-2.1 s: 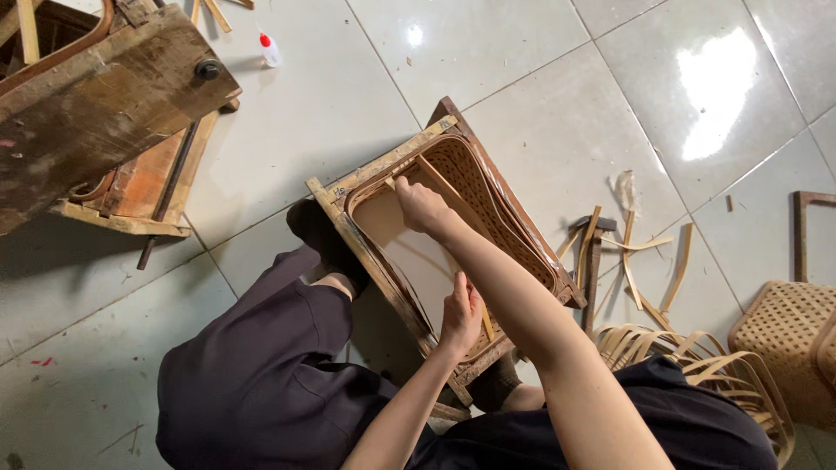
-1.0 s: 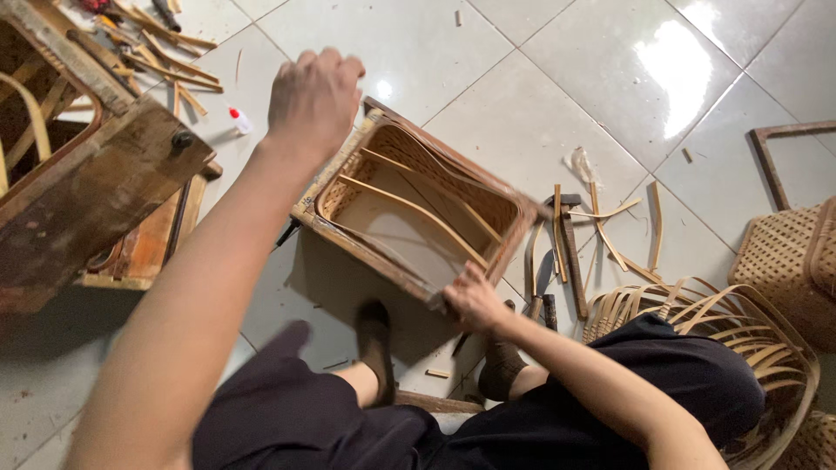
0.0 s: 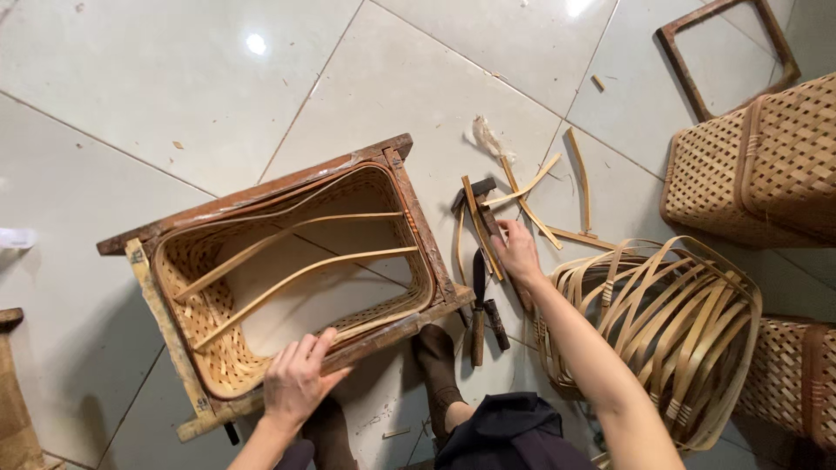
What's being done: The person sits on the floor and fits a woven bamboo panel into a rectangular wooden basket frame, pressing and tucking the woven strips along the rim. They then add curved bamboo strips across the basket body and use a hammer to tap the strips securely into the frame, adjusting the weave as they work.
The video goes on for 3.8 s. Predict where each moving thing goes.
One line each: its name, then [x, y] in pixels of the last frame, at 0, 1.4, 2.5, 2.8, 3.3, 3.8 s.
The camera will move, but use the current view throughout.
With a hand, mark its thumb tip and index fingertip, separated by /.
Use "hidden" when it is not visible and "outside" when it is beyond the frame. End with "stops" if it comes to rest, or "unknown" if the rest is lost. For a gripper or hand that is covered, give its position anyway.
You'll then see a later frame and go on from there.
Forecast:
wooden frame with woven basket: [294, 281] [307, 278] [312, 287] [315, 283] [311, 279] [300, 284]
hammer: [496, 235] [497, 334] [458, 228] [448, 196] [472, 220] [526, 309]
left hand: [348, 368]/[330, 326] [361, 366]/[353, 322] [322, 220]/[304, 172] [322, 217]/[304, 172] [324, 219]/[306, 172] [378, 369]/[362, 328]
right hand: [483, 232]/[487, 215] [491, 339]/[493, 313] [456, 239]/[460, 222] [449, 211]/[452, 200] [469, 232]/[474, 216] [514, 288]/[538, 278]

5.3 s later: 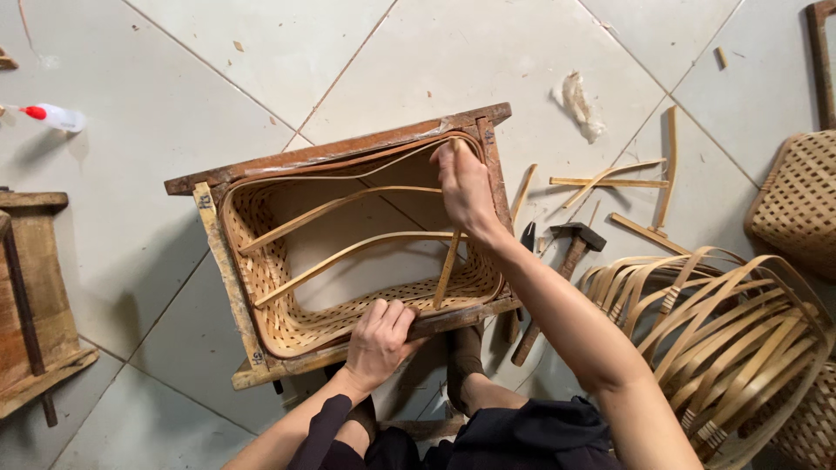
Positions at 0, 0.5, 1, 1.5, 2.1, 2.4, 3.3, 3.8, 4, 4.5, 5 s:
wooden frame with woven basket: [359, 245] [363, 242] [360, 243] [347, 242] [367, 243] [370, 242] [376, 240] [369, 241] stops
short bamboo strip: [456, 235] [457, 234] [457, 239] [450, 241] [450, 217] stops
short bamboo strip: [604, 174] [604, 174] [604, 174] [604, 174] [601, 186] [582, 101] [428, 241] [423, 252] stops
left hand: [430, 346]/[414, 314] [394, 166]/[388, 150] [391, 163]/[386, 155] [382, 165]/[379, 150] [401, 350]/[389, 315] [405, 345]/[392, 319] [412, 343]/[395, 322] [420, 333]/[387, 304] [379, 193]/[371, 173] [369, 169]/[364, 153] [366, 157]/[362, 155]
right hand: [446, 145]/[437, 160] [421, 150]/[432, 153] [426, 162]/[429, 163] [402, 162]/[416, 159] [577, 182]/[578, 180] [582, 107]/[581, 104] [422, 162]/[420, 161] [409, 165]/[412, 162] [406, 168]/[413, 164] [405, 175]/[413, 166] [395, 179]/[399, 170]

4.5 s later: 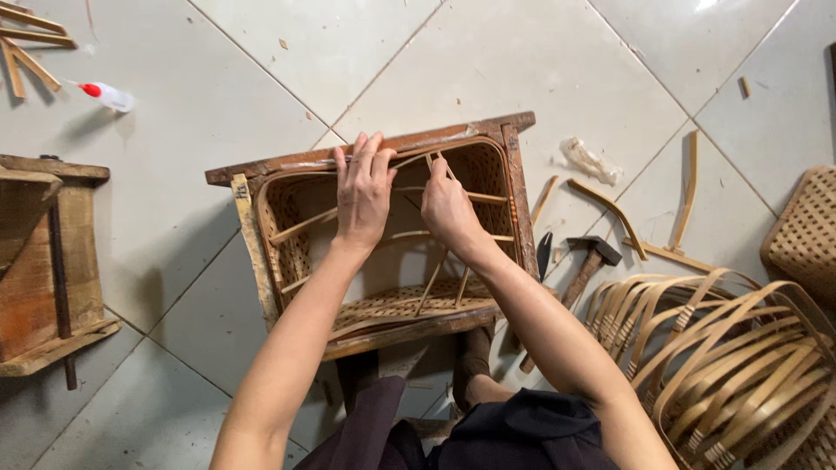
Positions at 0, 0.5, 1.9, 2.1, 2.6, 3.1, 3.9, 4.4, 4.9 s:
short bamboo strip: [443, 253] [438, 251] [440, 244] [437, 244] [439, 226] stops
short bamboo strip: [542, 200] [542, 200] [542, 200] [542, 200] [545, 211] [475, 228] [413, 255] stops
left hand: [391, 170]/[388, 154] [390, 158]/[387, 156] [348, 172]/[347, 161] [342, 174]/[341, 160] [399, 354]/[382, 318] [405, 343]/[387, 319] [408, 329]/[384, 298] [372, 172]/[370, 161] [369, 164]/[365, 159]
right hand: [426, 178]/[435, 170] [416, 182]/[421, 173] [368, 157]/[358, 123] [362, 161]/[353, 125] [546, 188]/[557, 187] [488, 127]/[468, 122] [396, 173]/[403, 175] [401, 185]/[409, 180] [396, 192]/[399, 182]

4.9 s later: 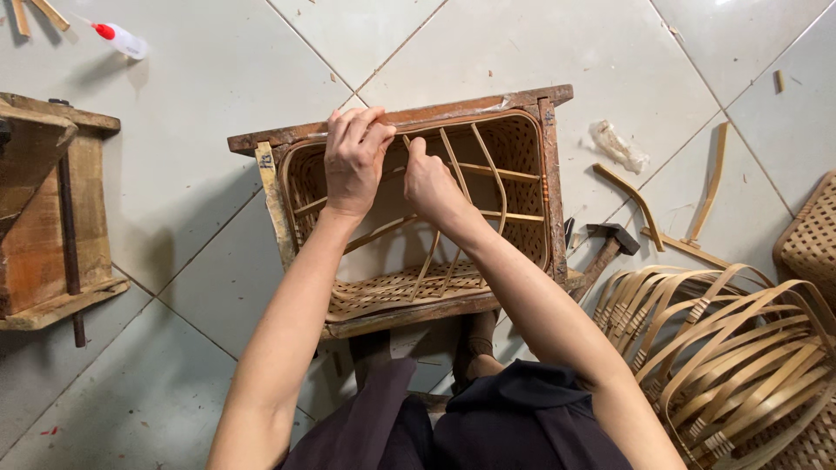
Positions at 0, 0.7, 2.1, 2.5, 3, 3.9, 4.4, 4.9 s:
wooden frame with woven basket: [415, 214] [403, 227] [429, 218] [429, 218] [419, 216] [425, 189] [435, 185] [443, 183]
hammer: [592, 272] [592, 272] [592, 272] [592, 272] [592, 272] [643, 252] [466, 299] [470, 296]
short bamboo strip: [436, 232] [434, 209] stops
short bamboo strip: [639, 197] [641, 210] [407, 242] [411, 241] [404, 223] stops
left hand: [389, 135]/[385, 130] [336, 151]/[342, 137] [364, 146]/[362, 133] [365, 143]/[363, 134] [362, 225]/[364, 209] [353, 283]/[275, 227] [367, 275]/[296, 223] [372, 275]/[303, 225]
right hand: [413, 167]/[417, 158] [593, 155]/[602, 143] [384, 168]/[393, 166] [391, 178]/[400, 175] [502, 201]/[490, 176] [613, 254]/[626, 248] [491, 301]/[472, 270] [485, 293]/[469, 262]

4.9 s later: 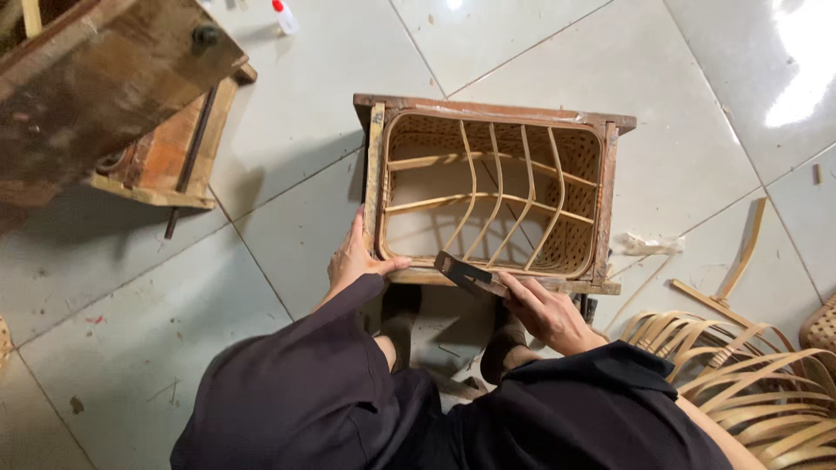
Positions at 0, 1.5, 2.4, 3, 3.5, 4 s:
wooden frame with woven basket: [494, 196] [492, 200] [493, 199] [493, 197] [481, 200] [475, 202]
hammer: [503, 290] [437, 217] [455, 141] [472, 153] [561, 162] [627, 175]
left hand: [408, 263]/[359, 204] [388, 251]/[368, 215] [391, 250]/[370, 214] [391, 251]/[370, 215] [382, 251]/[365, 217] [366, 250]/[349, 216]
right hand: [510, 305]/[503, 269] [445, 230]/[434, 193] [462, 157]/[459, 119] [481, 171]/[476, 140] [561, 183]/[568, 147] [611, 196]/[629, 169]

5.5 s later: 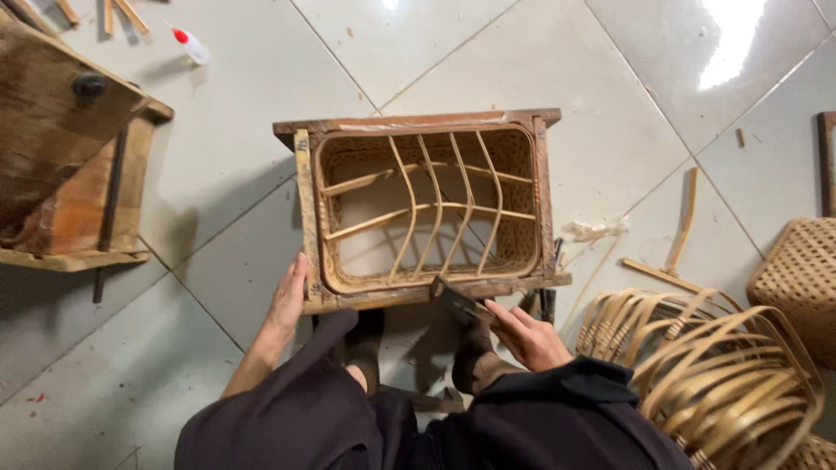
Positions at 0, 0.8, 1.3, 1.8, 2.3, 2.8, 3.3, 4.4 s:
wooden frame with woven basket: [426, 211] [429, 214] [429, 214] [429, 230] [455, 198] [430, 198] [413, 244] [408, 246]
hammer: [483, 313] [386, 249] [613, 154] [594, 203] [594, 203] [594, 203] [593, 218] [537, 277]
left hand: [303, 257]/[312, 246] [307, 261]/[317, 249] [292, 227]/[296, 218] [292, 254]/[292, 225] [277, 228]/[276, 207] [282, 231]/[281, 212] [276, 213]/[268, 196] [308, 214]/[266, 181]
right hand: [497, 332]/[490, 300] [401, 262]/[382, 230] [598, 179]/[618, 163] [549, 231]/[551, 224] [582, 243]/[586, 229] [539, 218]/[548, 197] [570, 210]/[597, 191] [532, 282]/[539, 303]

